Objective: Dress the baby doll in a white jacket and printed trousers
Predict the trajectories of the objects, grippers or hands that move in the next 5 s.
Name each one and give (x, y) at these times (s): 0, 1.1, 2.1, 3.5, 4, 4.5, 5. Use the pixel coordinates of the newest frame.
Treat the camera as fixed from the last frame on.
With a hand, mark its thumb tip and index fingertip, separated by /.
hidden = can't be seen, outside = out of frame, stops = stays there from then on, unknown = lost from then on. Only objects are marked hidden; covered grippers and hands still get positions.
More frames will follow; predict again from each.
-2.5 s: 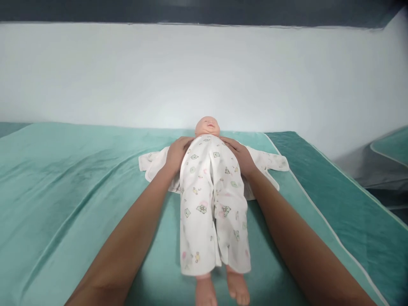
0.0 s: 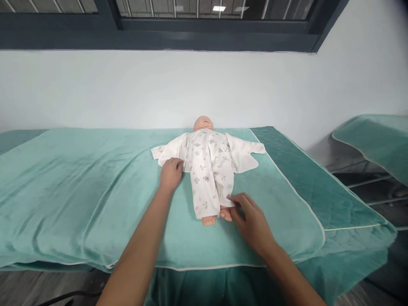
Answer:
white baby jacket: (223, 144) (223, 145) (222, 142) (219, 145) (210, 144) (205, 143) (204, 147)
left hand: (180, 164)/(184, 164) (180, 164)/(184, 163) (203, 169)/(205, 162) (181, 175)/(186, 179) (163, 162)/(165, 158) (164, 159)/(161, 161) (166, 157)/(165, 158)
right hand: (234, 208)/(230, 206) (212, 219)/(208, 220) (221, 171)/(219, 168) (234, 178)/(230, 182) (247, 160)/(253, 160) (216, 150)/(218, 151) (224, 168)/(222, 169)

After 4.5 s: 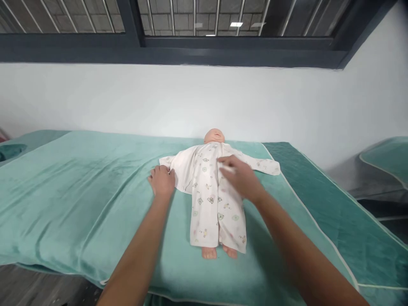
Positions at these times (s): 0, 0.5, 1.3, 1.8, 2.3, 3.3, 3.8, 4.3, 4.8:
left hand: (172, 171)/(169, 172) (174, 168)/(173, 169) (227, 167)/(230, 174) (214, 140)/(217, 147) (214, 141)/(214, 143) (217, 138)/(216, 139) (215, 144)/(215, 142) stops
right hand: (228, 170)/(229, 170) (235, 190)/(233, 190) (224, 145)/(224, 148) (220, 146)/(224, 148) (220, 142)/(221, 145) (215, 141)/(216, 142) (216, 147)/(216, 144) (219, 147)/(215, 151) (220, 145)/(217, 145)

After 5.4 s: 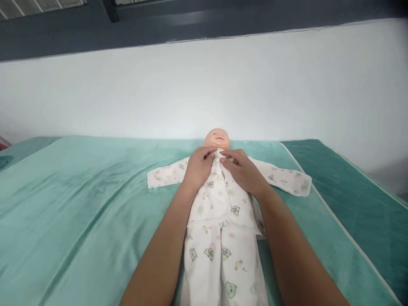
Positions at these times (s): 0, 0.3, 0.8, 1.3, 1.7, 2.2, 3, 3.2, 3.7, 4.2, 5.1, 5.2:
left hand: (213, 153)/(219, 151) (216, 164)/(220, 165) (221, 165)/(221, 164) (222, 163)/(220, 166) (224, 162)/(221, 163) (225, 166)/(222, 162) (220, 172)/(219, 177) (223, 184)/(220, 186) (222, 183)/(218, 188) (221, 179)/(220, 184) (223, 179)/(220, 182) (225, 181)/(220, 182)
right hand: (222, 159)/(220, 155) (223, 173)/(227, 169) (227, 165)/(228, 168) (225, 164)/(223, 164) (221, 171)/(223, 166) (220, 175)/(222, 167) (230, 187)/(240, 192) (229, 179)/(241, 187) (222, 172)/(228, 184) (220, 172)/(229, 186) (220, 169)/(227, 184) (220, 169)/(226, 183)

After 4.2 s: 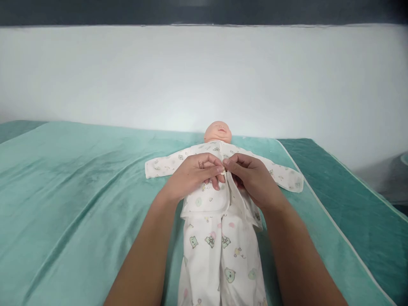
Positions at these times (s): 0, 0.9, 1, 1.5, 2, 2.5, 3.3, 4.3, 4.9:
left hand: (225, 167)/(223, 172) (227, 167)/(224, 170) (229, 169)/(224, 171) (223, 170)/(220, 168) (223, 173)/(221, 171) (221, 171)/(218, 169) (217, 147)/(224, 140) (155, 177)/(150, 163) (143, 167)/(146, 157)
right hand: (224, 160)/(232, 175) (225, 157)/(230, 173) (224, 157)/(229, 173) (225, 157)/(231, 172) (223, 161)/(230, 173) (228, 164)/(228, 168) (225, 157)/(221, 148) (293, 190)/(295, 179) (298, 174)/(297, 168)

